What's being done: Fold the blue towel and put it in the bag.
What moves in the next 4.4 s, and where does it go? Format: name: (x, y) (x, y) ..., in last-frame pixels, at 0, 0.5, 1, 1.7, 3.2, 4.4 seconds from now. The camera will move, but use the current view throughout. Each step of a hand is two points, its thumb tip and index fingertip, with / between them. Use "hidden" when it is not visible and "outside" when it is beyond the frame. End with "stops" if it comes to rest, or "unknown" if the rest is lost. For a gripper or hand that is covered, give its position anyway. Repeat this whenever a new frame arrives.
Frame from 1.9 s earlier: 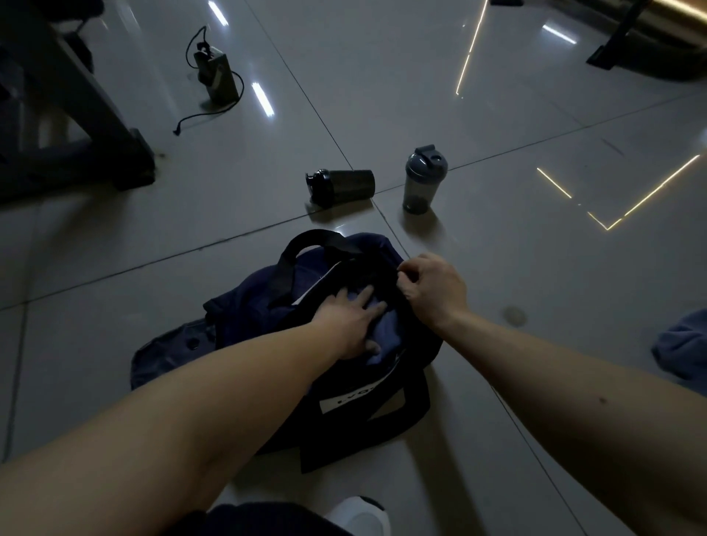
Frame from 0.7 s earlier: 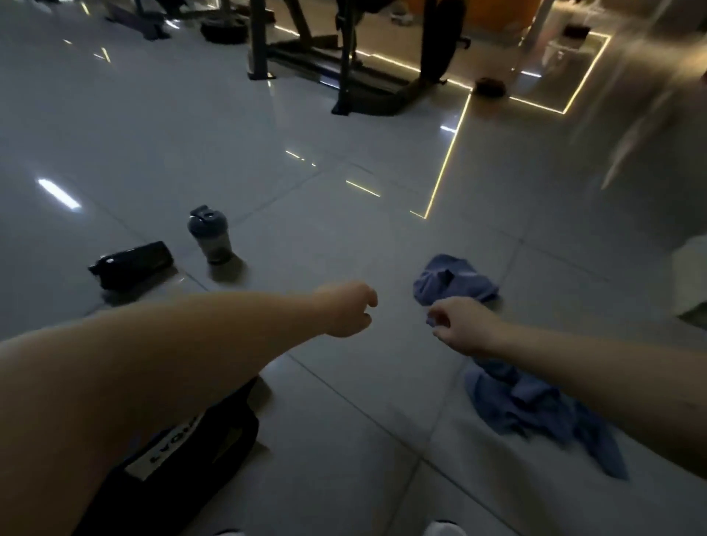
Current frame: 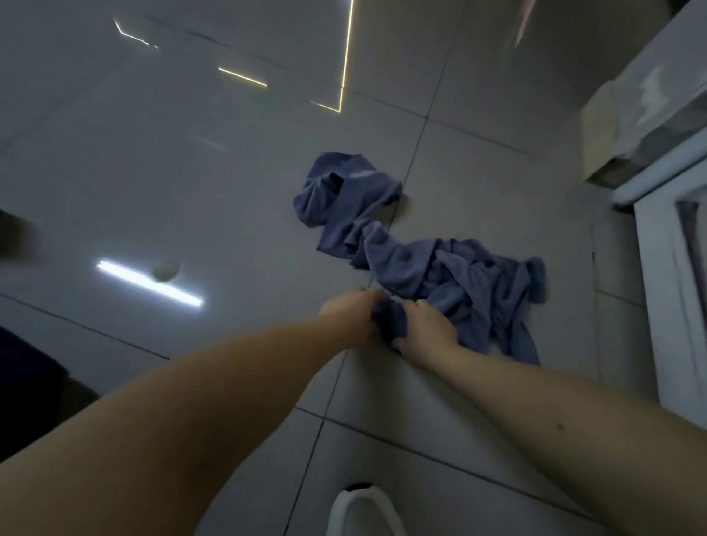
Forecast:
blue towel: (458, 296) (464, 297) (601, 301) hidden outside hidden
left hand: (376, 320)/(382, 295) (392, 307)/(380, 310) (470, 127)/(441, 124) (137, 246)/(144, 221) outside outside
right hand: (394, 340)/(402, 315) (424, 312)/(424, 311) (566, 111)/(565, 114) (194, 127)/(178, 155) (233, 160)/(234, 183) (238, 199)/(268, 237)

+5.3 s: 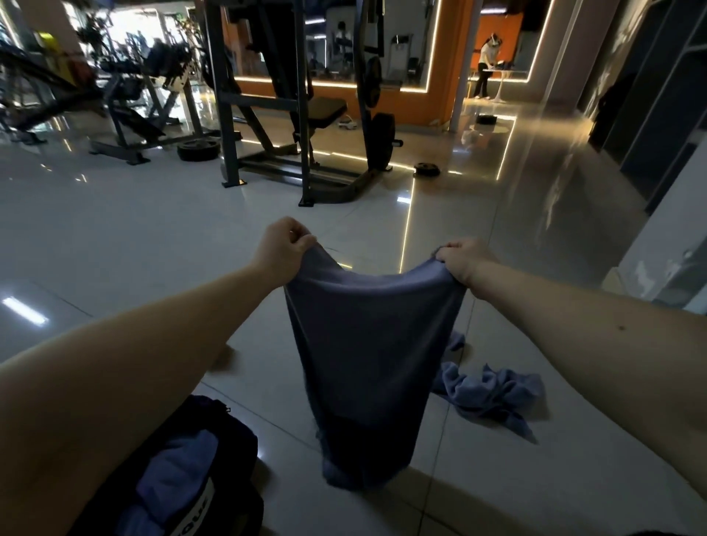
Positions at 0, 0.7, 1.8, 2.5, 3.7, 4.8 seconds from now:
blue towel: (371, 359) (364, 258) (377, 267) (373, 370) (356, 462) (357, 455)
left hand: (312, 234)/(309, 235) (278, 118)/(275, 122) (275, 90)/(273, 97) (307, 285)/(304, 293) (288, 403)/(293, 401) (302, 404)/(300, 403)
right hand: (435, 252)/(430, 254) (484, 125)/(476, 128) (499, 100)/(495, 99) (468, 290)/(470, 293) (386, 380)/(387, 385) (390, 376)/(388, 378)

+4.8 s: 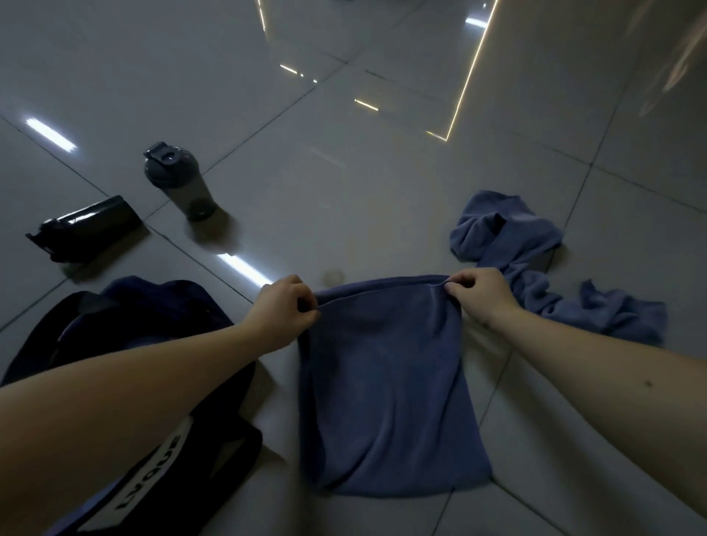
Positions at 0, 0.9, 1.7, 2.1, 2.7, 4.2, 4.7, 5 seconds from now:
blue towel: (389, 389) (452, 316) (450, 349) (449, 334) (454, 335) (433, 440) (421, 405) (419, 398)
left hand: (317, 313)/(313, 313) (294, 248)/(290, 245) (317, 282)/(316, 281) (338, 275)/(331, 270) (348, 272)/(336, 264) (342, 482)/(332, 470) (340, 371)/(338, 373) (345, 355)/(341, 358)
right hand: (449, 287)/(445, 289) (648, 244)/(637, 242) (638, 281)/(630, 277) (615, 280)/(606, 268) (631, 259)/(615, 272) (544, 459)/(560, 464) (499, 361)/(504, 367) (487, 352)/(496, 357)

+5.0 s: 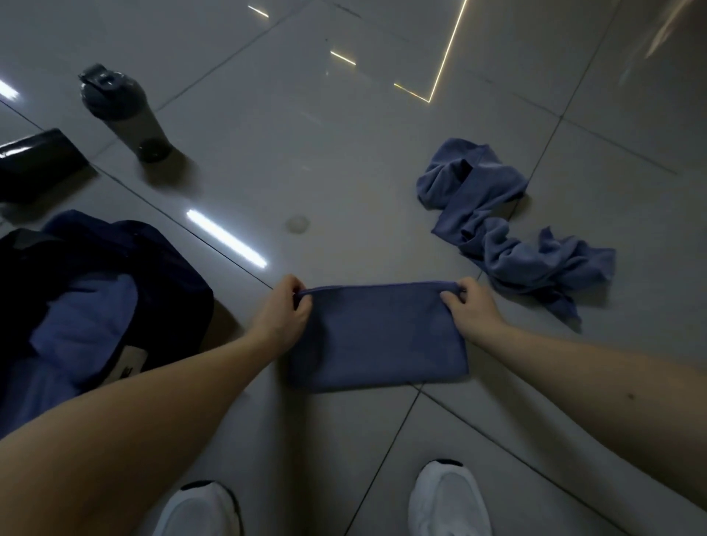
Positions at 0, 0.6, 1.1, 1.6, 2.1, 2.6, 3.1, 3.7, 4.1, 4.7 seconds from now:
blue towel: (378, 335) (376, 334) (381, 333) (381, 337) (386, 332) (386, 329) (389, 337) (361, 340) (353, 335) (351, 338)
left hand: (306, 294)/(302, 297) (342, 330)/(324, 290) (363, 340)/(366, 302) (441, 392)/(437, 371) (452, 406)/(431, 380) (441, 393)/(435, 368) (407, 405)/(436, 376) (331, 364)/(336, 358) (301, 330)/(302, 324) (299, 323)/(301, 319)
right hand: (446, 293)/(453, 297) (414, 328)/(419, 291) (431, 304)/(430, 275) (453, 318)/(460, 309) (460, 326)/(457, 327) (462, 324)/(469, 316) (483, 335)/(457, 339) (416, 329)/(411, 330) (376, 294)/(381, 294) (375, 334)/(378, 324)

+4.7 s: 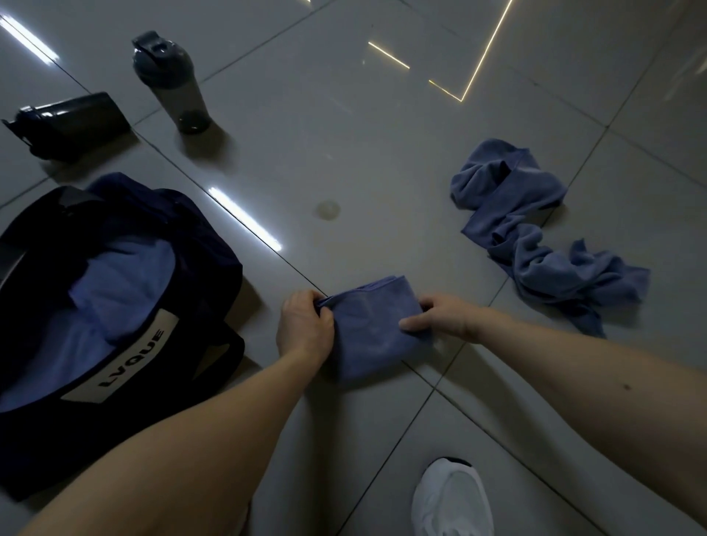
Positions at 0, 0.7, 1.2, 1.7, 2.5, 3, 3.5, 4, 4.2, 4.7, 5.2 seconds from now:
blue towel: (372, 328) (372, 326) (379, 331) (387, 331) (391, 320) (340, 213) (34, 256) outside outside (37, 345) (13, 365)
left hand: (322, 308)/(325, 304) (369, 363)/(359, 319) (358, 310)/(346, 281) (355, 315)/(347, 304) (372, 313)/(364, 308) (336, 233)/(330, 221) outside/(36, 254) outside outside outside outside
right hand: (397, 327)/(400, 318) (410, 359)/(407, 354) (415, 363)/(418, 360) (384, 347)/(396, 348) (403, 323)/(423, 325) (341, 183)/(350, 205) outside/(11, 252) outside (22, 342)/(12, 325) (69, 351)/(70, 341) (46, 355)/(52, 348)

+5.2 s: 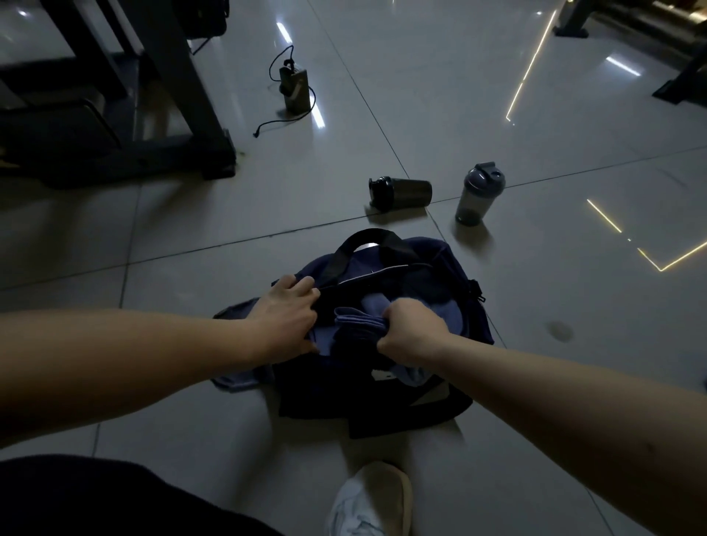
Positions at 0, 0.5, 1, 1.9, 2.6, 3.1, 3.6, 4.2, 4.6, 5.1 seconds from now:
blue towel: (367, 335) (336, 324) (335, 328) (344, 334) (337, 333) (333, 335) (330, 331) (345, 334) (345, 334) hidden
left hand: (326, 349)/(306, 315) (326, 365)/(305, 320) (321, 384)/(305, 349) (311, 363)/(325, 359) (302, 373)/(308, 363) (301, 359)/(290, 352) (286, 359)/(283, 348) (310, 341)/(307, 335) (453, 328)/(454, 326) outside
right hand: (388, 340)/(389, 337) (351, 318)/(357, 310) (338, 329)/(341, 317) (367, 345)/(357, 318) (347, 369)/(318, 325) (336, 352)/(317, 329) (320, 360)/(314, 311) (365, 340)/(359, 333) (550, 337)/(534, 317) outside

